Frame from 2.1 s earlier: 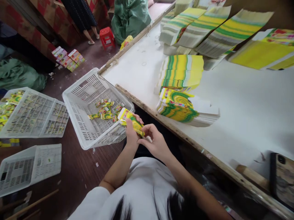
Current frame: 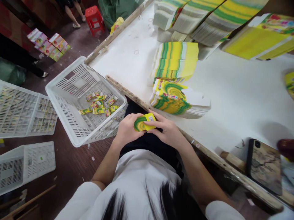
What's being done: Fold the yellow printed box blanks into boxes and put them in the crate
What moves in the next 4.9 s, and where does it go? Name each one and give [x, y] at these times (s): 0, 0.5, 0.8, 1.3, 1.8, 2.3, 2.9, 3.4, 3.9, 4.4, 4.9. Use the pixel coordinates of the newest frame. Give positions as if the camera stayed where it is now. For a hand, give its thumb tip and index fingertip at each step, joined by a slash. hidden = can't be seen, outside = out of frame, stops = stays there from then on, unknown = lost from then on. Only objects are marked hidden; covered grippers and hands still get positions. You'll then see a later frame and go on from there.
yellow printed box: [145, 122] [102, 105] hidden hidden hidden hidden hidden hidden hidden hidden hidden
yellow printed box: hidden [173, 89] [170, 88] [142, 116] [126, 119] [136, 120] [150, 129] [143, 123] [141, 121] hidden hidden
yellow printed box: hidden hidden hidden hidden hidden hidden hidden hidden hidden [172, 87] [131, 114]
left hand: [145, 129]/[144, 117] [120, 114]/[102, 101] [142, 125]/[140, 115] [148, 125]/[149, 115] [122, 117]/[132, 117] [112, 122]/[119, 106] [150, 136]/[148, 119] [140, 129]/[139, 117] [143, 128]/[140, 116] [141, 125]/[138, 116] [129, 110]/[139, 109]
right hand: [148, 129]/[143, 124] [177, 98]/[181, 86] [177, 100]/[181, 91] [150, 121]/[158, 113] [132, 137]/[134, 129] [153, 123]/[147, 124] [146, 123]/[144, 108] [149, 128]/[141, 121] [145, 127]/[141, 117] [181, 99]/[183, 89] [137, 129]/[141, 120]

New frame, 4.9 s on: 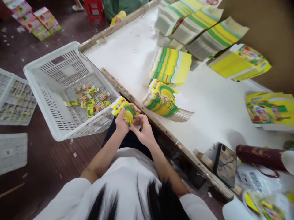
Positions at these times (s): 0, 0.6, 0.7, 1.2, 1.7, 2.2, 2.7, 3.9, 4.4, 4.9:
stack of yellow box blanks: [166, 101] [166, 101] [166, 101] [166, 101] [166, 101] [166, 101] [166, 101] [164, 97] [166, 101] [126, 129]
yellow printed box: [125, 111] [125, 117] [129, 115] [130, 119] [130, 120] [137, 127] [132, 122] hidden hidden hidden
left hand: [124, 106]/[133, 107] [124, 111]/[124, 113] [120, 109]/[118, 108] [132, 128]/[129, 119] [132, 126]/[126, 114] [134, 129]/[136, 121] [130, 129]/[128, 117] [158, 79]/[157, 87] unknown
right hand: [129, 127]/[134, 118] [132, 122]/[131, 121] [136, 120]/[134, 119] [132, 123]/[132, 113] [132, 123]/[145, 112] [132, 123]/[129, 116] [136, 125]/[132, 117] [180, 106]/[180, 103] [180, 113]/[180, 109] [141, 128]/[143, 126]

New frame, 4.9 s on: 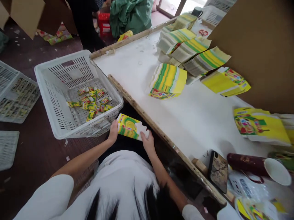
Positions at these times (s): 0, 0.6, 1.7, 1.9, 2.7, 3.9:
stack of yellow box blanks: [131, 128] [137, 126] stops
yellow printed box: hidden hidden [117, 124] [123, 120] [135, 126] [132, 130]
left hand: [118, 118]/[120, 123] [112, 112]/[114, 115] [110, 115]/[123, 120] [120, 120]/[124, 119] [133, 133]/[131, 120] [132, 138]/[132, 123]
right hand: [142, 132]/[143, 130] [153, 139]/[152, 138] [120, 140]/[124, 130] [128, 130]/[129, 125] [140, 128]/[147, 115] [135, 135]/[131, 132]

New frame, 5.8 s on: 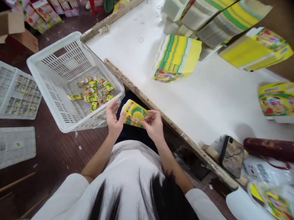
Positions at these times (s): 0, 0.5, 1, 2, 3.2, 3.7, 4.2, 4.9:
yellow printed box: [136, 111] [121, 115] [125, 113] [129, 113] [143, 118] [145, 121] [141, 117] [132, 111]
left hand: [126, 112]/[117, 101] [116, 108]/[127, 108] [117, 112]/[132, 109] unknown
right hand: [140, 120]/[148, 112] [129, 127]/[132, 122] [132, 124]/[135, 121] [133, 123]/[134, 115] [150, 112]/[156, 101] [145, 115]/[141, 104] [144, 118]/[141, 105] [137, 120]/[143, 103]

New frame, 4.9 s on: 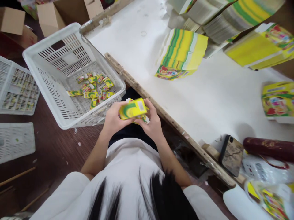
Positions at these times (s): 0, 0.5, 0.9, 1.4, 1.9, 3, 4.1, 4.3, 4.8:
yellow printed box: hidden [138, 111] [139, 108] [138, 112] [118, 113] [142, 120] [138, 117] stops
left hand: [131, 115]/[123, 102] [131, 113]/[131, 106] [130, 112]/[130, 107] [129, 111]/[124, 101] [112, 106]/[124, 110] [137, 127]/[140, 110] [139, 126]/[139, 112] [137, 123]/[136, 108] [136, 123]/[135, 110]
right hand: [138, 118]/[145, 100] [143, 119]/[143, 110] [147, 119]/[147, 111] [146, 120]/[148, 113] [124, 130]/[130, 117] [144, 118]/[144, 103] [136, 122]/[135, 106] [144, 118]/[140, 106] [142, 121]/[138, 113]

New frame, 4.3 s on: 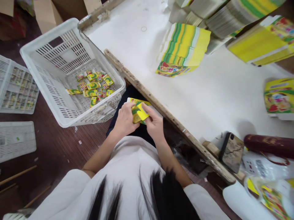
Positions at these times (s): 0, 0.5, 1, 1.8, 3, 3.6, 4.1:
yellow printed box: hidden hidden hidden [140, 110] [127, 113] [123, 112] [127, 114]
left hand: [138, 121]/[136, 106] [136, 121]/[136, 108] [134, 118]/[133, 105] [136, 119]/[136, 105] [123, 112]/[133, 109] [121, 108]/[126, 106] [118, 102]/[120, 107]
right hand: [144, 115]/[140, 104] [143, 118]/[138, 111] [141, 118]/[140, 108] [144, 119]/[142, 114] [129, 121]/[138, 116] [126, 128]/[131, 115] [130, 125]/[129, 119]

